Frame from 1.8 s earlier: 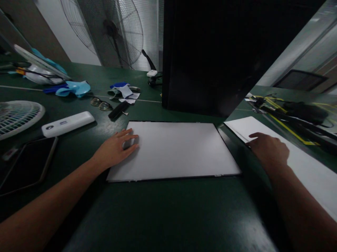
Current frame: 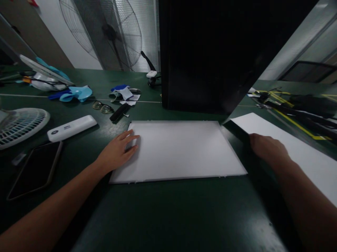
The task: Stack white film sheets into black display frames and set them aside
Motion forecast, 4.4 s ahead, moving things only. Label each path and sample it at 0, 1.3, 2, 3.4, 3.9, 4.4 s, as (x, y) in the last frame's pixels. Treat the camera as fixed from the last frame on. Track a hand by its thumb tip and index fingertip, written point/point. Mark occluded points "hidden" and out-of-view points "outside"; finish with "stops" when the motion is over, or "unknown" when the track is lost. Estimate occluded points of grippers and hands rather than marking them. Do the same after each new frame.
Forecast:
white film sheet: (292, 154) (175, 149) (176, 152) (177, 151) (179, 148) (182, 146)
left hand: (137, 146)/(138, 137) (134, 141)/(135, 134) (134, 143)/(136, 139) (140, 145)/(137, 134) (131, 139)/(131, 130) (133, 140)/(132, 129)
right hand: (252, 139)/(253, 143) (206, 155)/(205, 146) (214, 145)/(218, 136) (197, 179)/(186, 160) (196, 178)/(185, 159) (196, 175)/(188, 163)

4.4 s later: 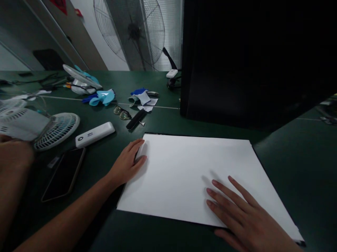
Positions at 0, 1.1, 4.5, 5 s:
black display frame: (201, 178) (196, 185) hidden hidden
white film sheet: (201, 176) (196, 183) hidden hidden
left hand: (146, 156)/(146, 142) (146, 156)/(148, 144) (124, 175)/(140, 162) (136, 172)/(143, 155)
right hand: (217, 226)/(207, 205) outside/(216, 242) unknown

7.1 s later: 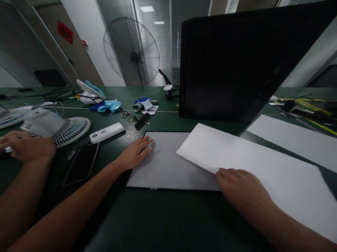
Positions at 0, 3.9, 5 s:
white film sheet: (298, 140) (181, 155) (188, 159)
translucent film sheet: hidden (230, 142) (270, 134)

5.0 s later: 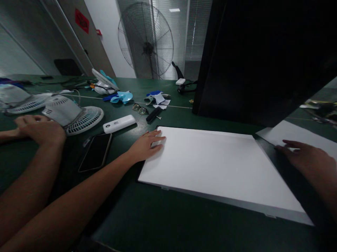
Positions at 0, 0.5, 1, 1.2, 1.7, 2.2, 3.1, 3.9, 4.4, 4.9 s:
black display frame: (211, 170) (211, 170) (211, 170) (211, 170) (211, 170) (211, 170) (211, 158) (224, 164) hidden hidden
white film sheet: (211, 165) (200, 165) (200, 165) (200, 165) hidden hidden hidden hidden hidden hidden
translucent film sheet: (305, 143) (274, 148) (224, 156) (223, 166) (216, 166) (212, 163) (211, 157) (226, 165) hidden hidden
left hand: (162, 146)/(166, 139) (161, 145)/(164, 138) (161, 140)/(163, 135) (164, 143)/(162, 132) (160, 142)/(164, 138) (153, 142)/(161, 134) (154, 140)/(161, 134) (159, 148)/(168, 138) (164, 146)/(166, 133) (165, 147)/(166, 134)

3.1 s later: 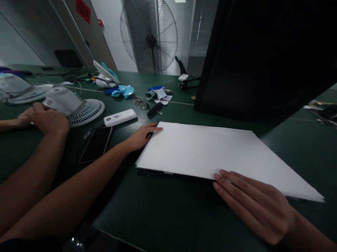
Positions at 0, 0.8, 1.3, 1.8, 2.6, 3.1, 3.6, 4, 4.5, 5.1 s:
black display frame: (211, 154) (223, 160) hidden hidden hidden hidden hidden hidden hidden hidden
translucent film sheet: (211, 152) (223, 157) hidden hidden hidden hidden hidden hidden hidden hidden
black display frame: hidden hidden hidden hidden outside (201, 176) (211, 167) stops
glossy translucent film sheet: hidden hidden hidden hidden hidden outside outside outside (233, 174) (209, 166)
left hand: (154, 135)/(162, 129) (159, 142)/(168, 133) (164, 141)/(167, 128) (165, 141)/(166, 129) (166, 140)/(166, 128) (155, 125)/(158, 126) (162, 141)/(162, 132) (166, 141)/(166, 133) (172, 155)/(175, 143) (168, 150)/(166, 134)
right hand: (236, 204)/(218, 190) (251, 199)/(234, 190) unknown

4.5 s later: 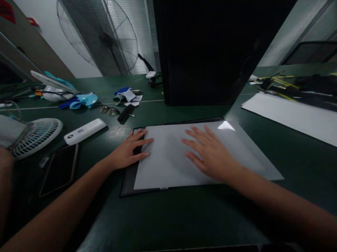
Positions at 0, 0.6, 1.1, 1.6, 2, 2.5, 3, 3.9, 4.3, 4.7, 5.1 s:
glossy translucent film sheet: (197, 154) (184, 153) (177, 152) (177, 152) (177, 152) (177, 152) hidden hidden hidden hidden hidden
translucent film sheet: hidden hidden hidden (314, 144) (315, 149) (229, 148) (183, 150) (179, 151) (179, 151) (179, 151) hidden
translucent film sheet: hidden hidden hidden hidden hidden hidden hidden (307, 138) (306, 142) (259, 142) (187, 149)
left hand: (148, 155)/(151, 141) (144, 150)/(141, 135) (140, 145)/(139, 136) (140, 143)/(139, 135) (140, 149)/(141, 133) (137, 146)/(140, 132) (141, 148)/(140, 138) (140, 148)/(142, 136) (140, 148)/(142, 137) (139, 148)/(142, 137) (138, 146)/(135, 130)
right hand: (187, 153)/(183, 139) (226, 123)/(232, 130) (253, 116)/(258, 113) (251, 119)/(264, 116) (253, 123)/(258, 124) (194, 156)/(188, 153) (178, 193)/(166, 180) (249, 119)/(261, 114) (250, 122)/(260, 121) (220, 125)/(225, 122) (172, 186)/(171, 161)

